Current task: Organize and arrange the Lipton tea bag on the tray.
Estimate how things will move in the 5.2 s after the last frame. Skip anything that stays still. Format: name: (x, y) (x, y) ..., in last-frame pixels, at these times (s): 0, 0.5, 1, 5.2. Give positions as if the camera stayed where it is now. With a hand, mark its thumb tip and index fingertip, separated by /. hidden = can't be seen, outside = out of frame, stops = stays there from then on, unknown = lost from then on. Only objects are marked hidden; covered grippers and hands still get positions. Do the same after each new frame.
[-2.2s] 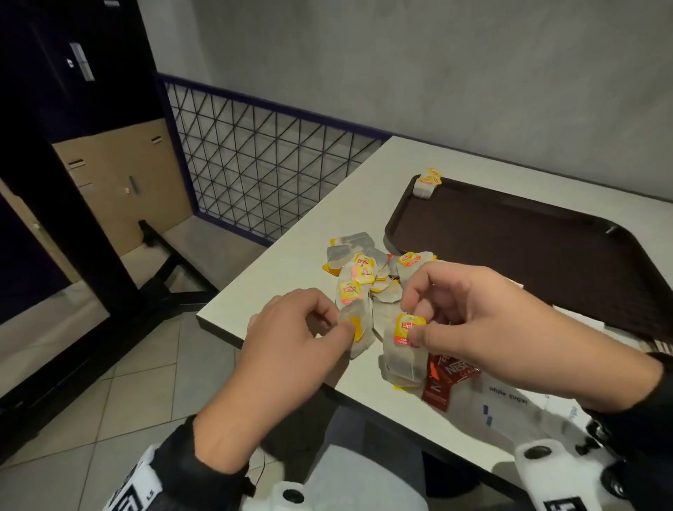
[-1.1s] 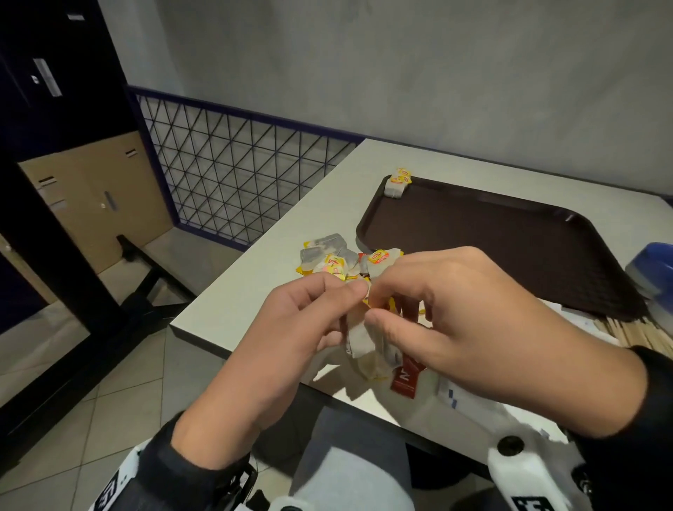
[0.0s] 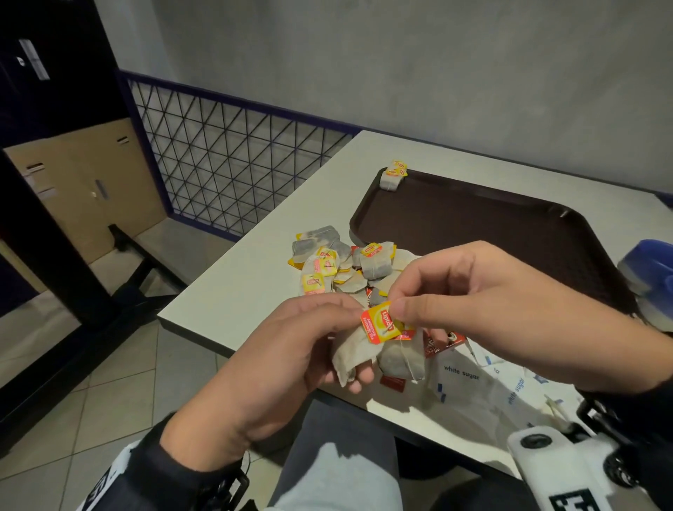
Lipton tea bag: (403, 353) (406, 349) (417, 319) (389, 180)
Lipton tea bag: (361, 342) (363, 336) (349, 304) (387, 187)
left hand: (366, 322)/(377, 337) (380, 325)/(388, 353) (351, 295)/(362, 300) unknown
right hand: (388, 315)/(390, 326) (381, 314)/(391, 328) (421, 317)/(407, 285) unknown

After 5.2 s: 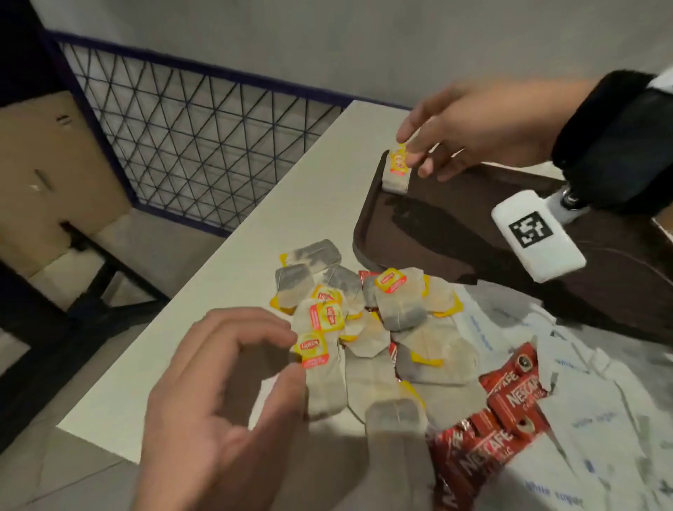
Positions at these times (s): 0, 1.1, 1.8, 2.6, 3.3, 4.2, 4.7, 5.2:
Lipton tea bag: (399, 448) (399, 448) (494, 502) (498, 489) (494, 472) (507, 480) (470, 179) (439, 184)
Lipton tea bag: (371, 385) (371, 385) (383, 393) (397, 402) hidden hidden (408, 421) (408, 421)

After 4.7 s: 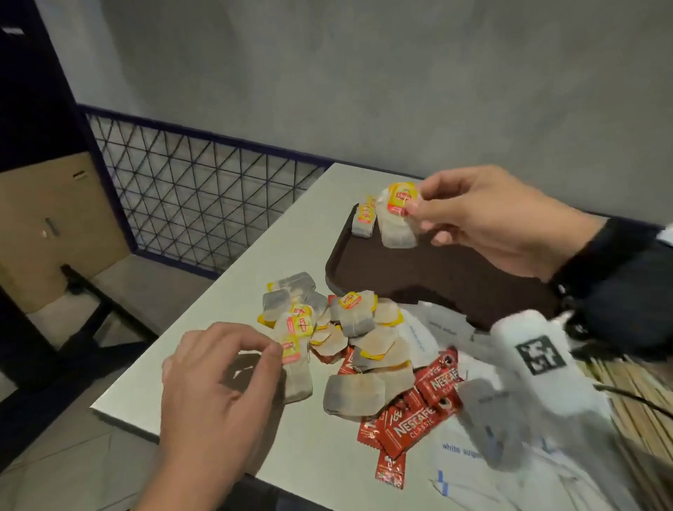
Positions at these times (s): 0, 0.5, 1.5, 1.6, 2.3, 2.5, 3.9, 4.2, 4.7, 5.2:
Lipton tea bag: (399, 216) (381, 221) (357, 227) stops
Lipton tea bag: (354, 394) (354, 394) (354, 394) (354, 394) (344, 372) (330, 356) (342, 322) (348, 340) (364, 380) (329, 353)

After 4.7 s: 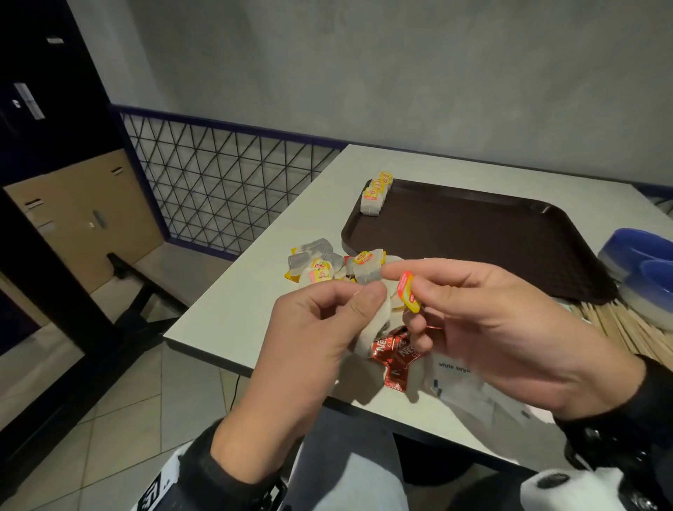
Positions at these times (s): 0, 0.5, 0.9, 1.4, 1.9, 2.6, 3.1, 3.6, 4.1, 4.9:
Lipton tea bag: (376, 314) (349, 294) (341, 298) (360, 292) (360, 329) (365, 343) (367, 341) (372, 312) (386, 306) (362, 289)
left hand: (391, 288)/(387, 298) (339, 258)/(365, 275) (329, 254)/(357, 272) (338, 256)/(371, 300) (368, 287)/(388, 304) (370, 300)/(388, 338) (353, 336)/(388, 299) (378, 327)/(376, 312) (390, 322)/(393, 321) (350, 299)/(350, 295)
right hand: (410, 288)/(378, 279) (408, 356)/(387, 335) (391, 353)/(381, 340) (363, 400)/(356, 389) (405, 316)/(389, 300) (390, 325)/(386, 297) (386, 329)/(382, 303) (397, 308)/(405, 269) (399, 295)/(401, 286) (351, 281)/(356, 286)

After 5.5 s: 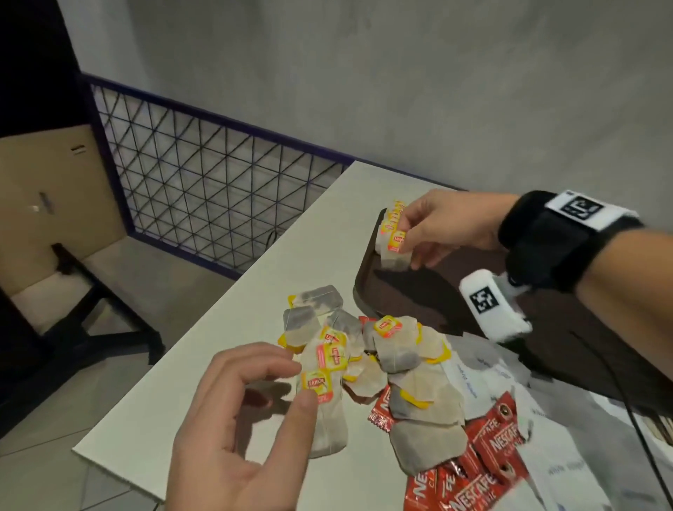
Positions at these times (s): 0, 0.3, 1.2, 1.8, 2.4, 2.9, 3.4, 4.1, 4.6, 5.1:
Lipton tea bag: (324, 413) (324, 413) (320, 418) (360, 449) (362, 410) (343, 449) outside outside (410, 480) (421, 477)
Lipton tea bag: (327, 358) (327, 358) (324, 365) (323, 370) (331, 380) (310, 396) (344, 459) (387, 507) (384, 446) (396, 443)
left hand: (320, 409)/(314, 391) (317, 400)/(316, 395) (351, 422)/(313, 366) (316, 395)/(299, 360) (326, 407)/(321, 380) (311, 398)/(312, 399) (343, 451)/(367, 462) outside (407, 434)/(423, 434) (398, 455)/(436, 447)
right hand: (400, 250)/(401, 246) (397, 244)/(398, 241) (311, 384)/(315, 371) (363, 423)/(370, 418) (362, 399)/(339, 359) (353, 421)/(350, 427) (392, 490)/(395, 487) outside/(427, 492) (442, 486)/(435, 446) (431, 445)/(429, 405)

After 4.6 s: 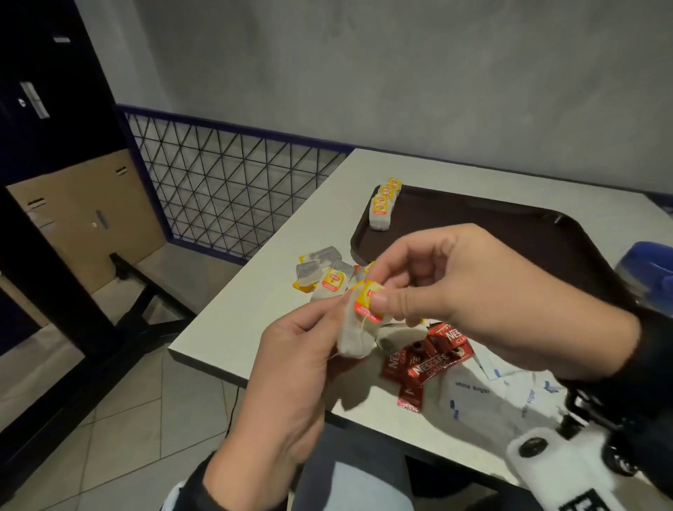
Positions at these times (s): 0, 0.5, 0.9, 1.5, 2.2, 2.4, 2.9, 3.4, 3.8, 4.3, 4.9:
Lipton tea bag: (361, 321) (364, 319) (360, 319) (378, 217) (374, 221) stops
Lipton tea bag: (352, 316) (356, 313) (353, 316) (377, 214) (375, 216) (373, 214) stops
left hand: (363, 303)/(375, 305) (346, 298)/(377, 304) (363, 308)/(356, 292) (310, 306)/(309, 302) (308, 310)/(311, 301) stops
right hand: (371, 311)/(369, 294) (369, 297)/(370, 279) (369, 304)/(371, 304) (387, 215)/(389, 212) (377, 215)/(382, 210) (379, 223)/(386, 212) (375, 235)/(378, 224) unknown

